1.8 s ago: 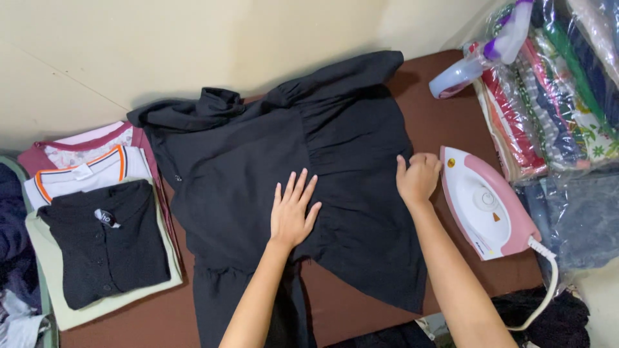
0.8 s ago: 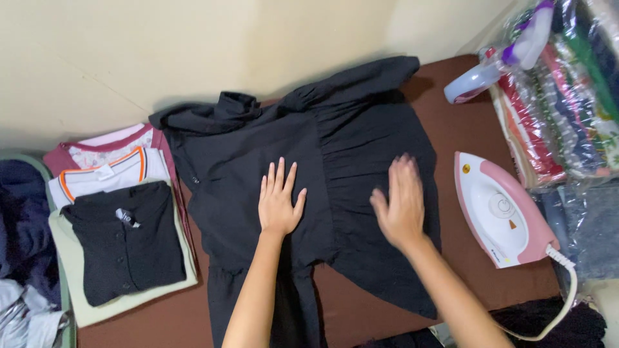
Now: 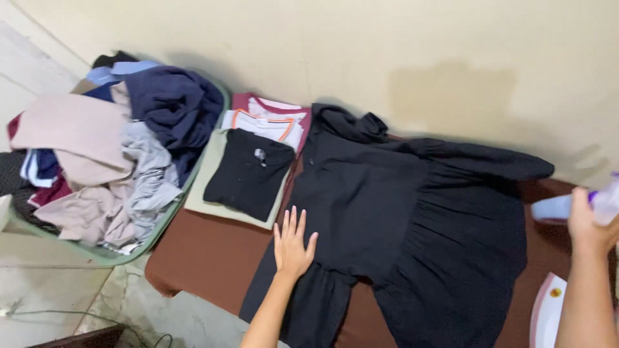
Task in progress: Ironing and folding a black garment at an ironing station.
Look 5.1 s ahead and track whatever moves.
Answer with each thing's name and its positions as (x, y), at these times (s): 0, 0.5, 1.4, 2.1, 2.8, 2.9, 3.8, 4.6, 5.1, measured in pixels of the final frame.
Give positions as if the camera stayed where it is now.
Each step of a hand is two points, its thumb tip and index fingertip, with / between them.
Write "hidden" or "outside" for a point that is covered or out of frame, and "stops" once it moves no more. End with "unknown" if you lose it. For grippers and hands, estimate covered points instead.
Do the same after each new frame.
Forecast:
black peplum blouse: (397, 227) (397, 227) (397, 227) (397, 227) (397, 227) (397, 227) (371, 205) stops
spray bottle with purple nozzle: (580, 206) (350, 272) outside outside (599, 211) (600, 213) (609, 207) stops
left hand: (314, 233)/(301, 210) (281, 227)/(275, 208) (279, 224)/(273, 208) (276, 224)/(270, 207) (285, 224)/(263, 211) (289, 218)/(265, 205) (325, 188)/(306, 174) (392, 239)/(394, 211) (388, 269)/(391, 231)
right hand: (577, 198)/(595, 194) (353, 249)/(355, 235) (474, 338)/(476, 324) outside (604, 200)/outside (587, 202)/outside (485, 191)/(505, 201) (471, 275)/(495, 275) (455, 299)/(494, 295)

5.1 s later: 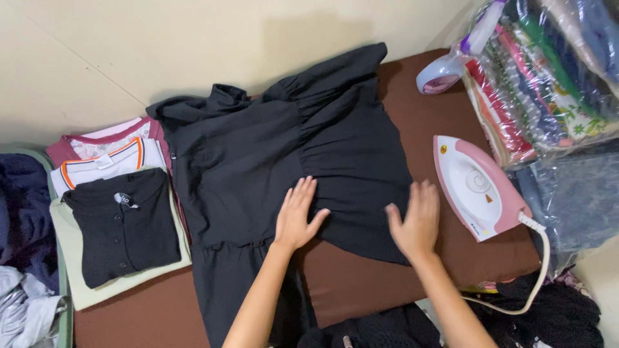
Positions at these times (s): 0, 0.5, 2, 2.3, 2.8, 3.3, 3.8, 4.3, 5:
pink and white iron: (479, 187) (446, 201) (358, 241) (414, 241) (431, 227) (395, 210) (361, 204) (366, 199) (358, 200)
left hand: (330, 215)/(314, 181) (295, 201)/(282, 181) (283, 196)/(277, 198) (284, 195)/(278, 198) (293, 191)/(284, 193) (287, 188)/(283, 193) stops
right hand: (394, 204)/(419, 181) (433, 180)/(438, 165) (334, 239)/(334, 217) (388, 246)/(382, 221) (402, 222)/(408, 202) (369, 213)/(369, 193) (335, 203)/(338, 184) stops

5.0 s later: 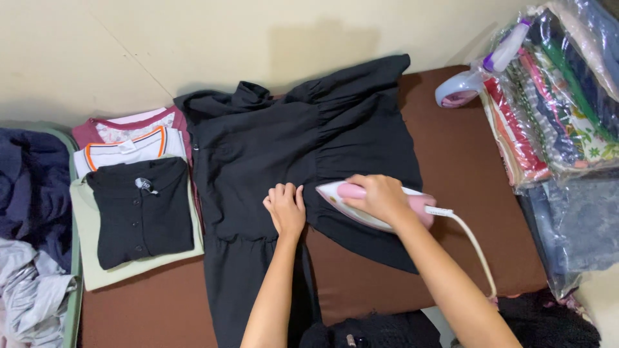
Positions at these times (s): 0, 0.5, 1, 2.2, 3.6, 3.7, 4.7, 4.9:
pink and white iron: (375, 204) (457, 216) (490, 196) (490, 196) (384, 191) (374, 191) (383, 188) (310, 190)
left hand: (300, 188)/(295, 192) (301, 187)/(296, 192) (319, 208)/(300, 196) (328, 234)/(326, 228) (285, 195)/(273, 172) (285, 195)/(273, 171) (218, 226)/(198, 220) (218, 221)/(205, 223)
right hand: (347, 203)/(352, 184) (432, 201)/(440, 185) (470, 165)/(498, 149) (468, 222)/(490, 218) (359, 190)/(386, 185) (347, 187)/(374, 184) (367, 175)/(397, 173) (283, 197)/(309, 175)

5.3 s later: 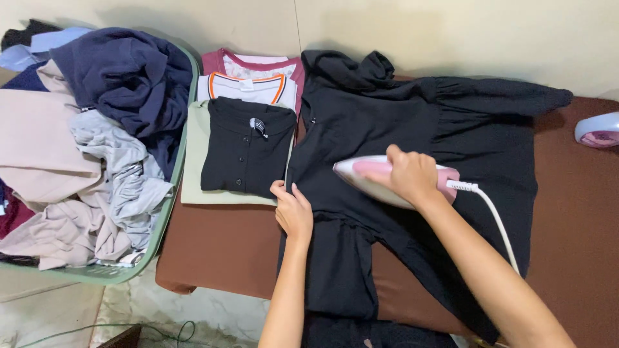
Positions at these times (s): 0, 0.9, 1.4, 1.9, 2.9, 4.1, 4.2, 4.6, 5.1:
black peplum blouse: (406, 169) (406, 169) (406, 169) (406, 169) (419, 180) (397, 142) (397, 142) (412, 147) (413, 145)
pink and white iron: (397, 180) (355, 192) (392, 193) (484, 222) (587, 250) stops
left hand: (293, 184)/(281, 182) (294, 203)/(288, 209) (294, 204)/(289, 210) (296, 212)/(281, 216) (283, 221)/(268, 228) (240, 74)/(241, 83) (239, 71)/(240, 77) (316, 156)/(303, 151) (302, 152)/(290, 159)
right hand: (362, 173)/(394, 165) (329, 196)/(350, 181) (365, 194)/(386, 178) (478, 203)/(503, 203) (496, 272)/(490, 260) (529, 205)/(547, 195) (524, 199)/(540, 188) (523, 176)/(537, 181) (522, 196)/(537, 206)

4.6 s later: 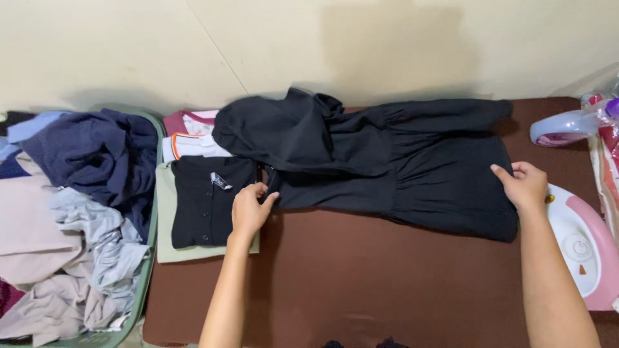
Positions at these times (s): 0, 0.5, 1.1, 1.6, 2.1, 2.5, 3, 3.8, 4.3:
black peplum blouse: (372, 162) (370, 162) (370, 202) (365, 201) (365, 199) (368, 200) (364, 199) (344, 200) (363, 204)
left hand: (276, 192)/(264, 189) (262, 191)/(253, 199) (270, 253)/(263, 264) (356, 254)/(342, 246) (380, 254)/(346, 234) (381, 254)/(390, 228) (318, 258)/(298, 238) (324, 260)/(301, 232) (301, 253)/(278, 246)
right hand: (488, 170)/(505, 171) (486, 192)/(504, 199) (489, 232)/(513, 234) (453, 189)/(441, 177) (474, 254)/(472, 252) (411, 244)/(423, 213) (313, 171)/(317, 156) (291, 61)/(293, 61) (550, 111)/(538, 132)

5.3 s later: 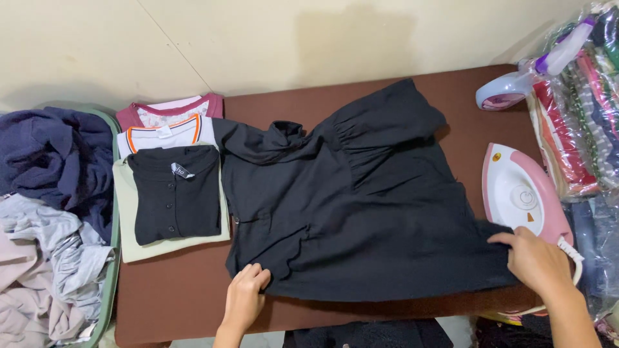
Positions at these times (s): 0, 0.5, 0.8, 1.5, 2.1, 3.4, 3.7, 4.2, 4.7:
black peplum blouse: (348, 208) (349, 208) (345, 204) (340, 206) (345, 188) (342, 188) (346, 185) (344, 187) (343, 199)
left hand: (256, 288)/(261, 284) (325, 246)/(310, 221) (276, 165)/(262, 146) (252, 180)/(254, 157) (340, 167)/(336, 144) (359, 141)/(346, 121) (345, 137)/(342, 125) (376, 175)/(369, 143) (353, 184)/(345, 156)
right hand: (510, 251)/(493, 238) (377, 240)/(362, 213) (399, 130)/(395, 110) (428, 155)/(425, 146) (420, 115)/(422, 93) (413, 123)/(423, 110) (423, 115)/(432, 103) (424, 135)/(438, 138) (415, 129)/(427, 126)

